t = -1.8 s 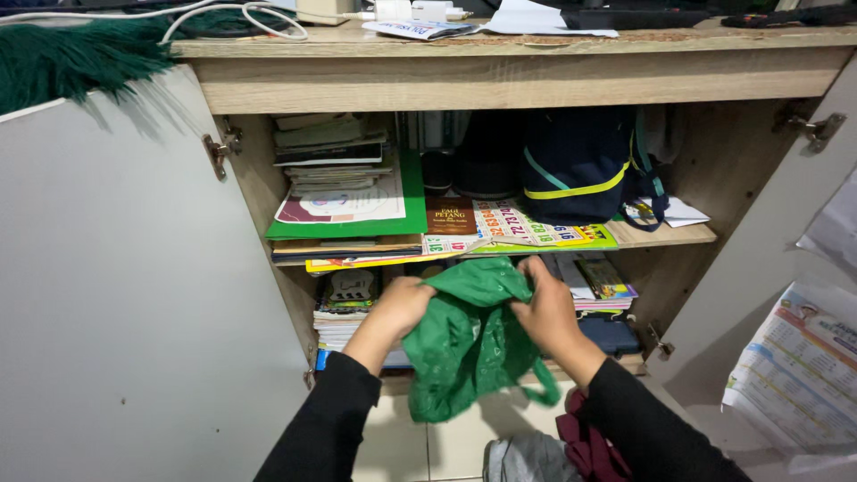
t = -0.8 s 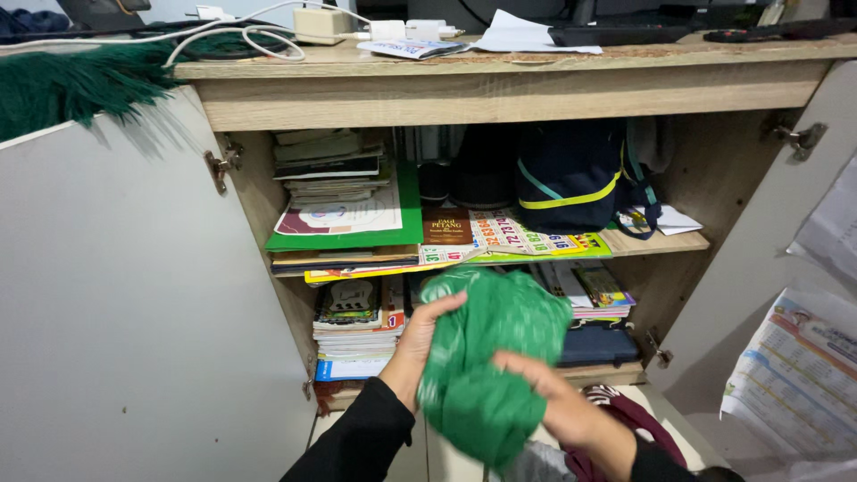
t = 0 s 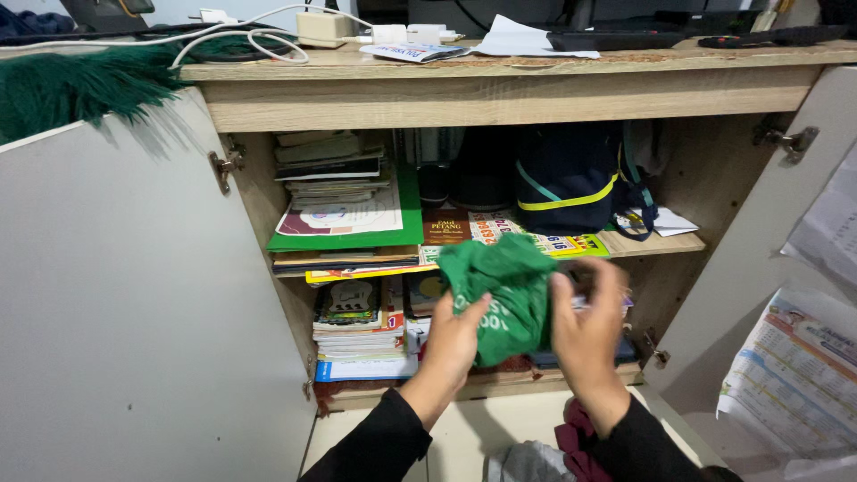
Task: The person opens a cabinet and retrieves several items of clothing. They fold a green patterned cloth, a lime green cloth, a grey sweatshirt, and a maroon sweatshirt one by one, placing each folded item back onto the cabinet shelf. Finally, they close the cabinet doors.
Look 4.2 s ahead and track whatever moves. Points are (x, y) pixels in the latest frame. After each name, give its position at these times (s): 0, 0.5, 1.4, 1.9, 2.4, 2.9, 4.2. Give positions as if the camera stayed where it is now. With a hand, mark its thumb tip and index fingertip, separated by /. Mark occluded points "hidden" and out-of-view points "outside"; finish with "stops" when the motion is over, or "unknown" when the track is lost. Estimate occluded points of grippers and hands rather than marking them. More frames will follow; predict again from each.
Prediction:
dark green cloth bag with white print: (501, 297) (505, 311) (529, 286) (509, 317) (544, 283) (501, 292) (439, 286)
left hand: (489, 297)/(491, 284) (510, 311)/(516, 295) (523, 307)/(553, 317) (488, 313)/(502, 299) (549, 354)/(529, 280) (518, 313)/(511, 297) (428, 280)/(437, 276)
right hand: (560, 280)/(577, 262) (540, 287)/(521, 277) (566, 292)/(559, 298) (532, 316)/(543, 324) (569, 287)/(563, 295) (531, 290)/(532, 298) (590, 325)/(581, 325)

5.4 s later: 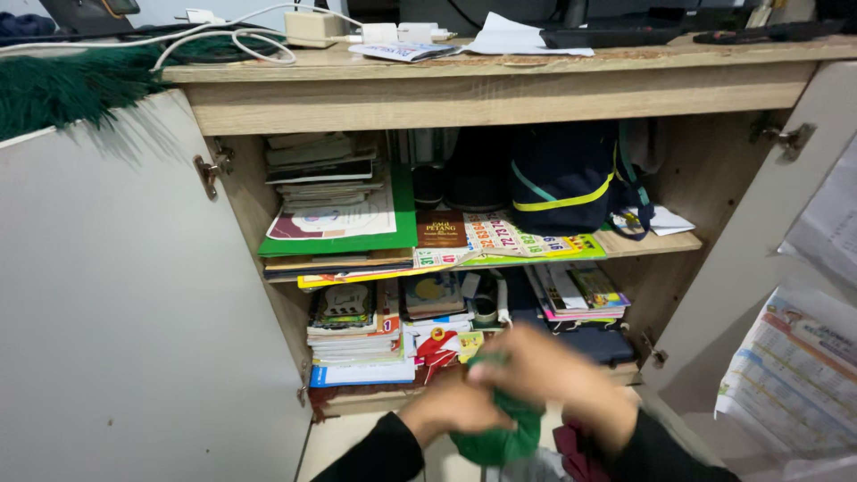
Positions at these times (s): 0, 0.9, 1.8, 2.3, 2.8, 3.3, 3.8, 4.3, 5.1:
dark green cloth bag with white print: (502, 418) (482, 321) (515, 366) (532, 363) (489, 319) (510, 306) (446, 366) outside (494, 355)
lime green cloth bag: hidden hidden hidden hidden hidden hidden outside outside (444, 329)
left hand: (503, 426)/(479, 410) (464, 312)/(477, 315) (498, 381)/(489, 375) (518, 381)/(516, 310) (470, 320)/(459, 304) (494, 320)/(473, 294) (432, 301)/(414, 268) (384, 293)/(388, 282) (455, 335)/(438, 278)
right hand: (473, 374)/(478, 368) (579, 408)/(560, 428) (504, 413)/(505, 336) (527, 384)/(531, 332) (506, 339)/(525, 291) (522, 334)/(549, 315) (455, 359)/(443, 347) outside (510, 345)/(481, 336)

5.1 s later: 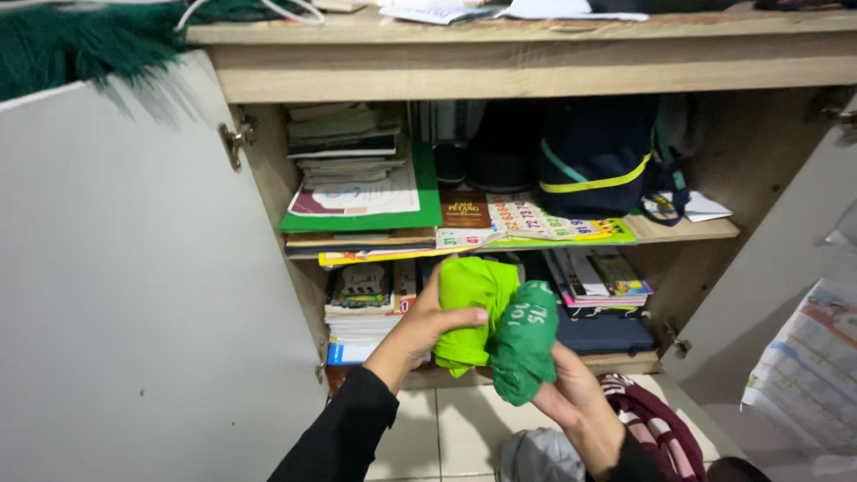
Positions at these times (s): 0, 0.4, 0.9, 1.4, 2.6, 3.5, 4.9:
dark green cloth bag with white print: (525, 341) (619, 324) (521, 227) (506, 198) stops
lime green cloth bag: (471, 312) (495, 309) (427, 269) (442, 265) (517, 331) (481, 270) (535, 286)
crumpled white paper: hidden hidden hidden (459, 352) (415, 450) stops
left hand: (486, 319)/(468, 259) (473, 299)/(479, 267) (405, 263)/(418, 247) (413, 254)/(438, 246) (520, 370)/(513, 303) (477, 274)/(483, 260) (541, 345)/(504, 261)
right hand: (541, 332)/(509, 321) (633, 326)/(596, 297) (543, 207)/(521, 210) (484, 275)/(472, 242) (548, 353)/(501, 313) (635, 296)/(629, 241) (519, 297)/(535, 268)

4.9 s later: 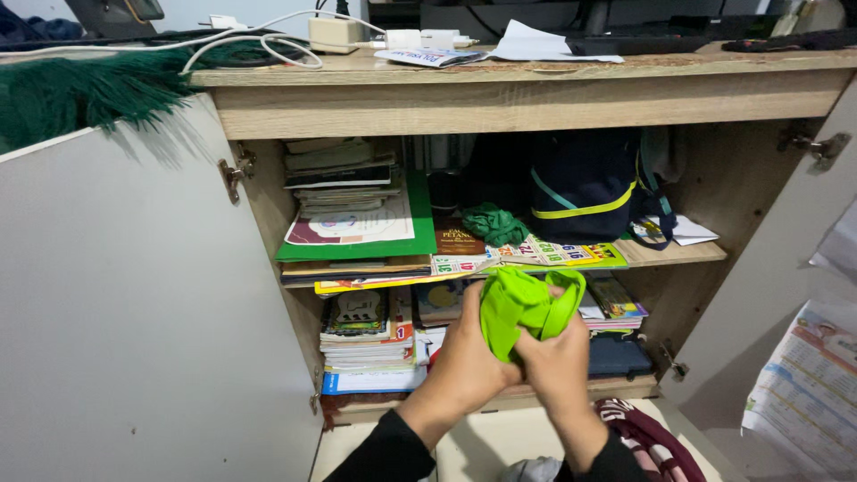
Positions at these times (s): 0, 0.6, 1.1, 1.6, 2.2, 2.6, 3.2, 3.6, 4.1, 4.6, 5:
lime green cloth bag: (525, 311) (441, 283) (498, 400) (527, 365) (500, 339) (519, 351) (500, 337) (481, 316) (482, 329) (507, 347) (522, 357)
left hand: (531, 369)/(495, 286) (463, 312)/(461, 280) (504, 441)/(512, 411) (516, 415)/(537, 377) (515, 368)/(511, 334) (536, 380)/(507, 328) (491, 363)/(482, 320) (473, 356)/(481, 278) (468, 372)/(491, 310) (523, 389)/(503, 308) (549, 375)/(528, 304)
right hand: (510, 322)/(524, 294) (577, 354)/(565, 365) (501, 393)/(489, 377) (541, 421)/(558, 418) (582, 366)/(591, 418) (576, 352)/(565, 309) (524, 353)/(519, 324) (503, 313)/(498, 276) (501, 330)/(492, 283) (520, 332)/(506, 322) (531, 318)/(521, 312)

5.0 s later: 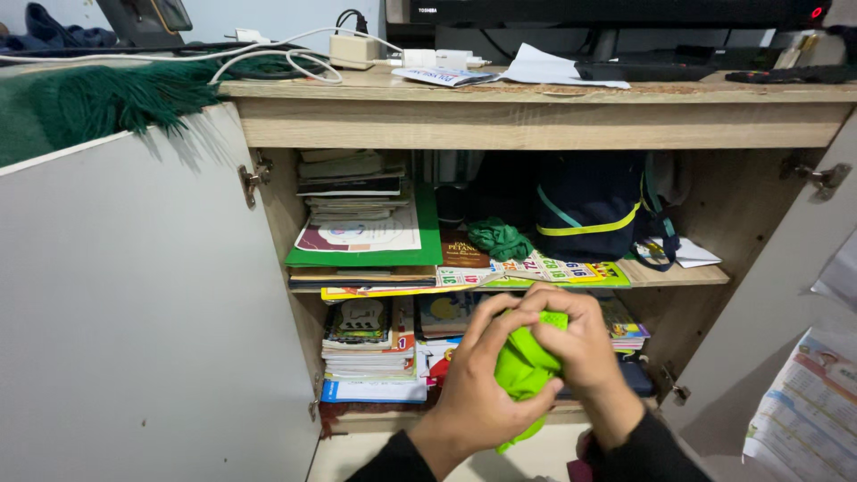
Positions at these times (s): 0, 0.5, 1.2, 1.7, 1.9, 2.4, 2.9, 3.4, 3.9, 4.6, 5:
dark green cloth bag with white print: (498, 238) (498, 238) (498, 238) (498, 238) (498, 238) (498, 238) (498, 238) (498, 241) (498, 242) (442, 166) (427, 151)
lime green cloth bag: (528, 368) (538, 368) (497, 328) (526, 338) (533, 347) (492, 340) (484, 292) (442, 167) (462, 173) stops
left hand: (553, 388)/(534, 316) (548, 381)/(517, 339) (505, 341)/(485, 324) (525, 366)/(519, 341) (531, 372)/(521, 348) (491, 332)/(468, 313) (438, 293)/(418, 271) (407, 284)/(397, 249) (408, 296)/(397, 249) (403, 301)/(399, 250) (405, 286)/(397, 248)
right hand: (536, 331)/(526, 325) (559, 303)/(547, 302) (513, 344)/(514, 302) (553, 337)/(549, 328) (565, 353)/(557, 336) (530, 343)/(503, 318) (483, 310)/(495, 277) (444, 185)/(453, 160) (461, 221)/(463, 186) (448, 158)/(464, 138) (410, 160)/(414, 160)

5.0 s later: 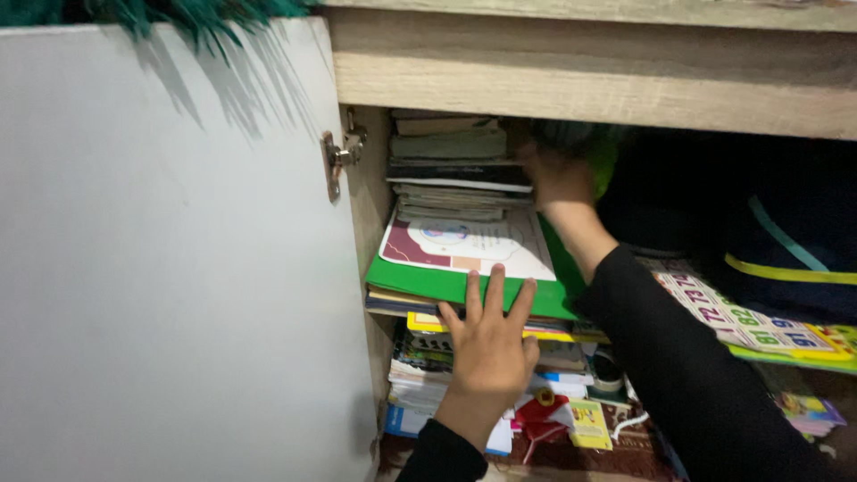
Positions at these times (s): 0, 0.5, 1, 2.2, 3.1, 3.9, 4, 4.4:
dark green cloth bag with white print: (562, 137) (564, 162) (564, 162) (564, 162) (564, 162) hidden hidden hidden
left hand: (534, 337)/(529, 279) (549, 333)/(537, 280) (550, 360)/(543, 285) outside (686, 450)/(631, 432) (742, 124)/(778, 145) (805, 94)/(848, 120) outside
right hand: (541, 146)/(543, 147) (529, 149)/(523, 160) (566, 144)/(559, 135) outside outside outside outside outside

